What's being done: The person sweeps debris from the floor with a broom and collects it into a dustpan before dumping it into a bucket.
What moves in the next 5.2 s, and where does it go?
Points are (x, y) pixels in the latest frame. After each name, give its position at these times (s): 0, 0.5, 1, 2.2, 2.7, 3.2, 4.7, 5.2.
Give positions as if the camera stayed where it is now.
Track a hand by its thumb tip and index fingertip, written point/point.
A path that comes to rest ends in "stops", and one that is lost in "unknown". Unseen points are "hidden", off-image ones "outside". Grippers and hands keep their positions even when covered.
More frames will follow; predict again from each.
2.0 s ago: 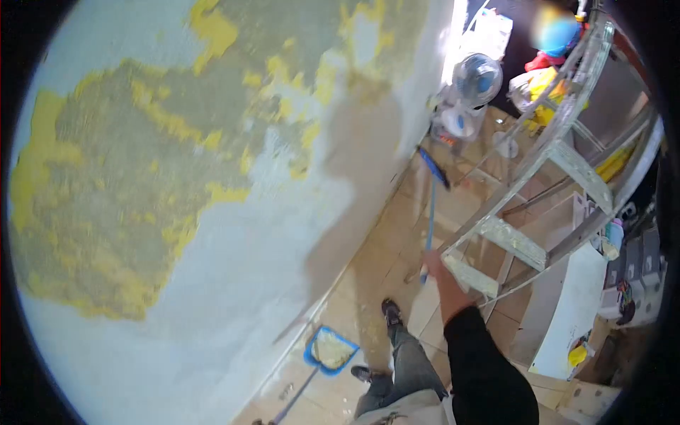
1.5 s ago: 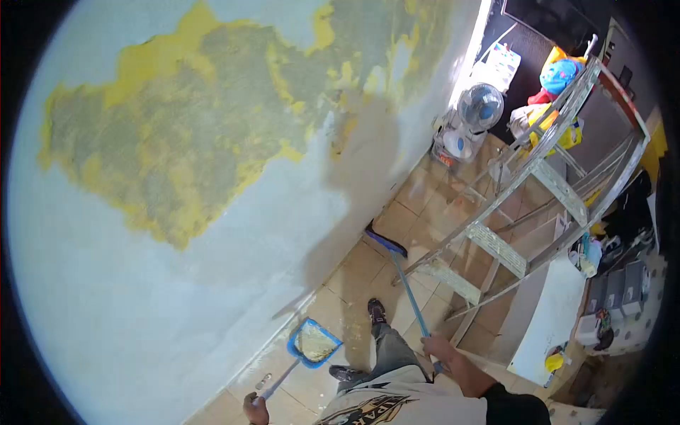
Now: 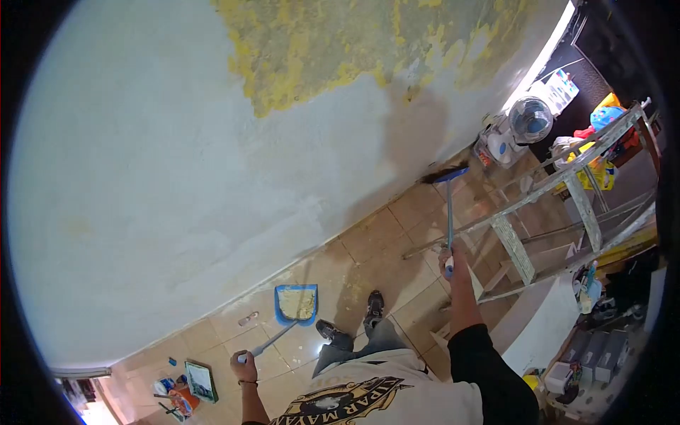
blue broom with black bristles: (449, 210) (410, 250) (404, 264) (213, 358) (251, 352) (266, 338) (333, 328) (328, 330)
blue long-handled dustpan: (295, 305) (305, 301) (297, 308) (234, 380) (232, 380) (236, 378) (248, 373) (251, 374)
left hand: (248, 354)/(246, 354) (249, 351)/(249, 352) (254, 354)/(250, 352) (245, 401)/(241, 398) (249, 400)/(241, 395) stops
right hand: (451, 242)/(444, 246) (427, 307)/(424, 315) (413, 317)/(412, 325) (262, 364)/(265, 360) (320, 381)/(329, 373) (339, 365)/(346, 359) (395, 385)/(403, 383) (396, 380)/(401, 376)

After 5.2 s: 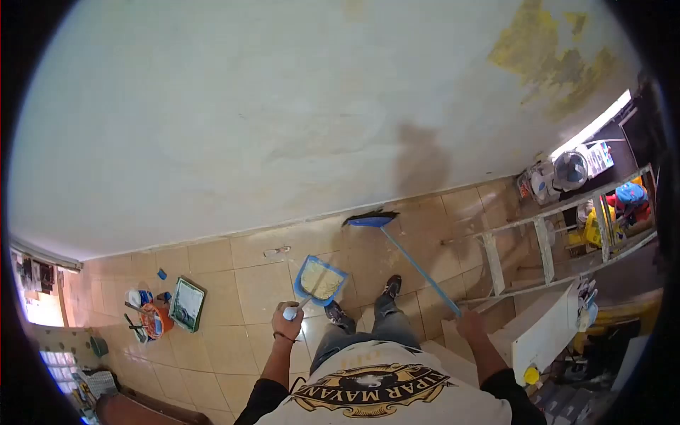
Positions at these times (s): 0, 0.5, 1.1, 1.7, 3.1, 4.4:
blue broom with black bristles: (408, 257) (405, 244) (298, 254) (307, 254) (418, 243) (429, 254)
blue long-handled dustpan: (319, 282) (312, 284) (293, 293) (296, 282) (319, 273) (363, 245)
left hand: (301, 310)/(298, 306) (300, 312)/(297, 308) (302, 319)/(296, 314) (302, 323)/(297, 317) (300, 291)/(297, 288) (328, 260)/(327, 258)
right hand: (459, 317)/(462, 316) (465, 300)/(472, 299) (377, 281)/(381, 278) (369, 269)/(372, 268) (445, 298)/(449, 299) (432, 316)/(435, 314)

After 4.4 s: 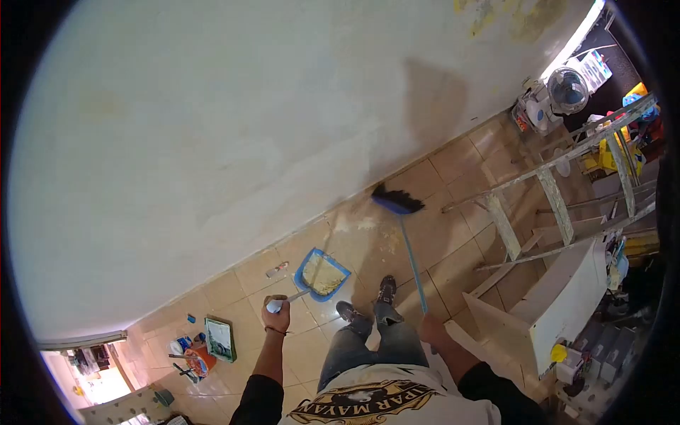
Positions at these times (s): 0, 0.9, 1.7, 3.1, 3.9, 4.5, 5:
blue broom with black bristles: (410, 253) (341, 316) (320, 337) (323, 302) (397, 286) (303, 353) (307, 383)
blue long-handled dustpan: (320, 275) (279, 303) (267, 309) (281, 333) (257, 341) (246, 345) (230, 352)
left hand: (286, 303)/(285, 300) (272, 313)/(270, 310) (268, 317)/(265, 315) (258, 352)/(258, 352) (240, 354)/(239, 353) (238, 349)/(236, 347) (221, 354)/(218, 351)
right hand: (423, 325)/(428, 319) (374, 388)/(381, 384) (350, 400)/(356, 397) (373, 346)/(376, 343) (399, 325)/(407, 323) (320, 407)/(329, 403) outside

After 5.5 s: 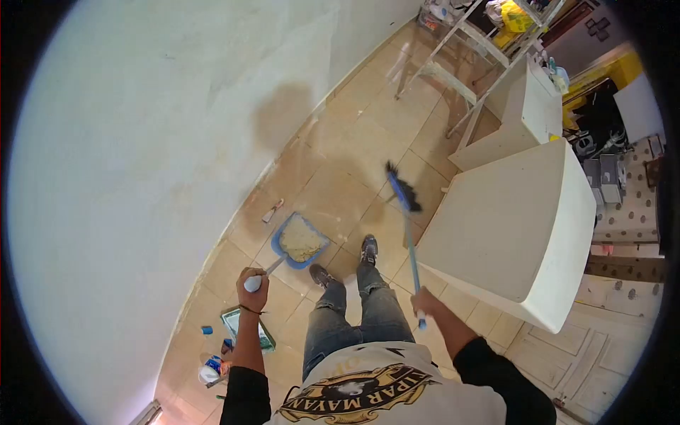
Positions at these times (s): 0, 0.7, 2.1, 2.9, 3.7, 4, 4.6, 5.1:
blue broom with black bristles: (411, 244) (415, 242) (314, 318) (314, 323) (286, 354) (284, 338) (312, 330) outside
blue long-handled dustpan: (299, 241) (286, 259) (257, 336) (247, 354) (248, 373) (245, 379) (246, 389) outside
left hand: (265, 277)/(264, 276) (253, 302)/(251, 300) (261, 337)/(257, 337) (260, 360)/(255, 359) (256, 377)/(251, 377) (263, 415)/(261, 416) (254, 408)/(253, 408) outside
right hand: (411, 301)/(415, 305) (419, 307)/(422, 309) (388, 341)/(388, 330) (387, 356)/(391, 347) (371, 374)/(375, 371) (389, 375)/(389, 373) (361, 335)/(372, 337) outside

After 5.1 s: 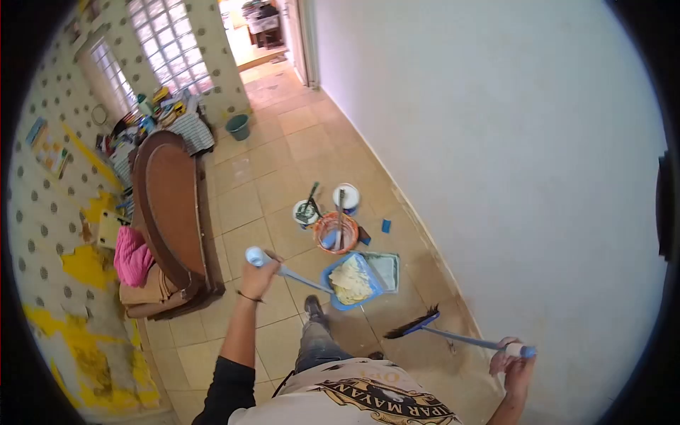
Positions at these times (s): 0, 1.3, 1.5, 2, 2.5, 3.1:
blue broom with black bristles: (457, 338) (269, 22) (269, 23) (290, 19) (301, 25) (305, 35)
blue long-handled dustpan: (350, 282) (232, 85) (241, 74) (274, 54) (294, 49) (297, 44)
left hand: (276, 265)/(277, 261) (208, 67)/(209, 64) (224, 60)/(225, 57) (271, 42)/(272, 40) (292, 42)/(294, 40) (301, 40)/(304, 39)
right hand: (534, 345)/(506, 350) outside/(287, 1) (280, 5)/(282, 8) (297, 12)/(299, 14) (301, 22)/(304, 25) (306, 29)/(309, 33)

